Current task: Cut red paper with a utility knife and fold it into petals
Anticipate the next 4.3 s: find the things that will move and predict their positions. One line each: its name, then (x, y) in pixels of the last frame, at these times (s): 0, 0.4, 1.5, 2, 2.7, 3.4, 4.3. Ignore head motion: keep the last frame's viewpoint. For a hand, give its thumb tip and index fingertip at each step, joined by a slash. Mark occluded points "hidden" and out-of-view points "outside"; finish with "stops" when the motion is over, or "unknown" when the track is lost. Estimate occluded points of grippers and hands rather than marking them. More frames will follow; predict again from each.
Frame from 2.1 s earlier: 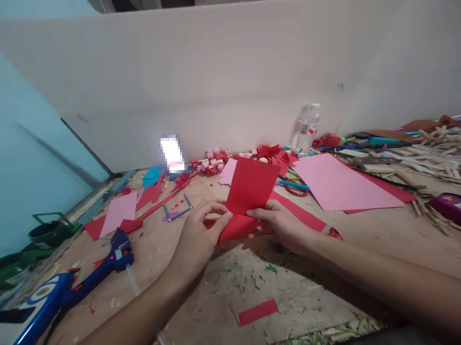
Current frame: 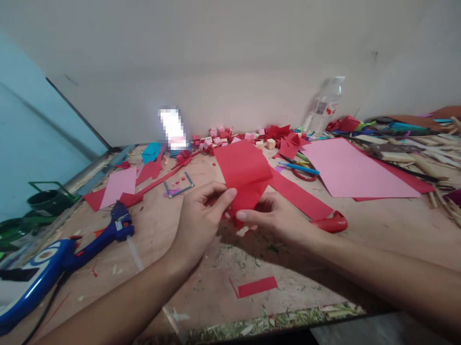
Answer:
red paper sheet: (243, 175) (297, 241) (232, 264) (230, 269) (230, 265) (236, 251) (184, 170)
left hand: (238, 191)/(237, 205) (242, 227)/(261, 223) (255, 209)/(246, 234) (257, 210)/(254, 231) (253, 202)/(263, 219) (246, 194)/(243, 217) (164, 143)/(174, 168)
right hand: (233, 214)/(235, 217) (260, 174)/(249, 206) (251, 192)/(258, 203) (250, 192)/(259, 213) (243, 199)/(253, 211) (238, 208)/(248, 217) (244, 205)/(255, 223)

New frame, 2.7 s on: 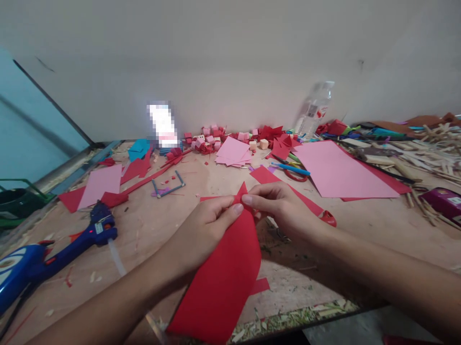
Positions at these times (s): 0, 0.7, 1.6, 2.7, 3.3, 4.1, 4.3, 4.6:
red paper sheet: (222, 268) (229, 254) (174, 167) (240, 179) (235, 179) (239, 185) (238, 175) (237, 198)
left hand: (246, 202)/(256, 219) (240, 194)/(236, 218) (152, 137)/(163, 165) (234, 195)/(229, 217) (240, 212)/(243, 206) (228, 191)/(223, 187) (224, 189)/(221, 186) (216, 183)/(218, 185)
right hand: (237, 199)/(246, 212) (232, 208)/(241, 218) (237, 206)/(248, 224) (247, 177)/(247, 186) (236, 203)/(228, 201) (246, 188)/(251, 191) (246, 192)/(247, 190) (250, 191)/(243, 186)

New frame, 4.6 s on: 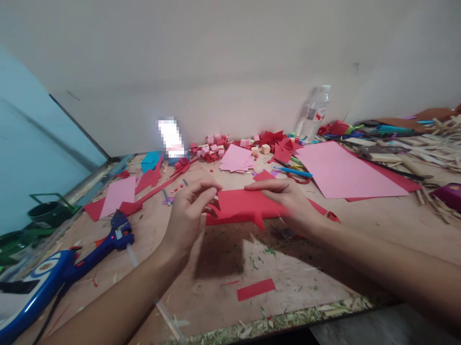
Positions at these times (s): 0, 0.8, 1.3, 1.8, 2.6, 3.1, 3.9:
red paper sheet: (239, 202) (245, 229) (249, 232) (251, 237) (250, 235) (251, 240) (246, 240)
left hand: (220, 190)/(222, 191) (240, 200)/(243, 207) (239, 200)/(237, 218) (237, 205)/(236, 224) (234, 201)/(227, 225) (237, 205)/(231, 227) (239, 206)/(234, 224)
right hand: (252, 195)/(245, 191) (243, 198)/(242, 206) (242, 199)/(243, 205) (242, 203)/(243, 213) (243, 203)/(249, 214) (241, 208)/(248, 219) (240, 209)/(251, 218)

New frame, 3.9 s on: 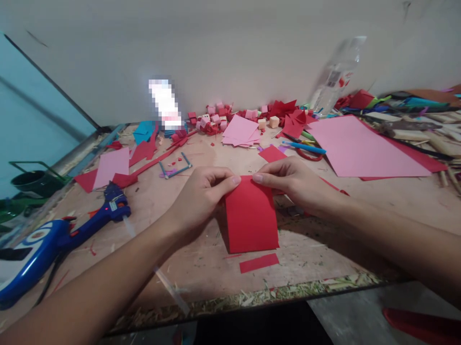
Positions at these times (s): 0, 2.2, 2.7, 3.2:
red paper sheet: (251, 216) (240, 199) (228, 186) (237, 204)
red utility knife: (343, 193) (320, 206) (325, 201) (332, 195)
left hand: (244, 179)/(238, 198) (237, 205)/(234, 185) (235, 198)/(225, 169) (232, 222)/(237, 232)
right hand: (246, 182)/(257, 193) (324, 220)/(315, 204) unknown

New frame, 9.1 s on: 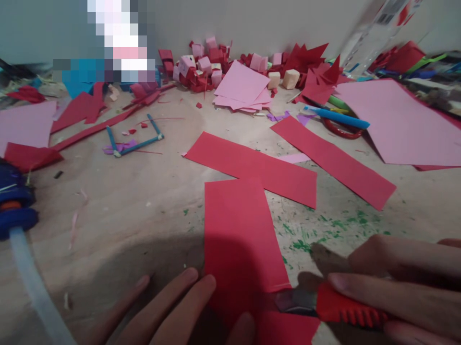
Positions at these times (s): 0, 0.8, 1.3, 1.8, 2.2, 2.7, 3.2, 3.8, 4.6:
red paper sheet: hidden (236, 242) (250, 213) (233, 222) (240, 227) (235, 222) (246, 226) (228, 147) (223, 155)
triangular red paper offcut: hidden hidden hidden hidden hidden hidden (374, 48) hidden (387, 43)

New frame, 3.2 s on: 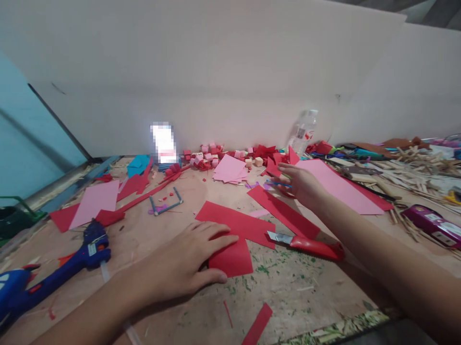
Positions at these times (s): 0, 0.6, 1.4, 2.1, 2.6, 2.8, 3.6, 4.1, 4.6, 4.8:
red paper sheet: (230, 255) (220, 214) (218, 217) (227, 210) (225, 202) (227, 213) (217, 208) (221, 209) (227, 209) (225, 212)
triangular red paper offcut: (284, 163) (309, 167) (302, 150) hidden hidden hidden hidden hidden hidden hidden
left hand: (228, 276)/(238, 241) (222, 204)/(217, 191) (220, 204)/(216, 194) (224, 210)/(218, 187) (217, 179)/(220, 176) (208, 183)/(211, 185) (213, 201)/(207, 192) (222, 206)/(213, 196) (225, 211)/(221, 208) (227, 213)/(226, 211)
right hand: (277, 170)/(277, 165) (240, 219)/(230, 204) (296, 142)/(297, 141) (250, 156)/(246, 165) (231, 198)/(239, 201) (234, 207)/(241, 211) (234, 226)/(224, 213) (234, 207)/(235, 214) (236, 202)/(238, 208) (234, 205)/(235, 211)

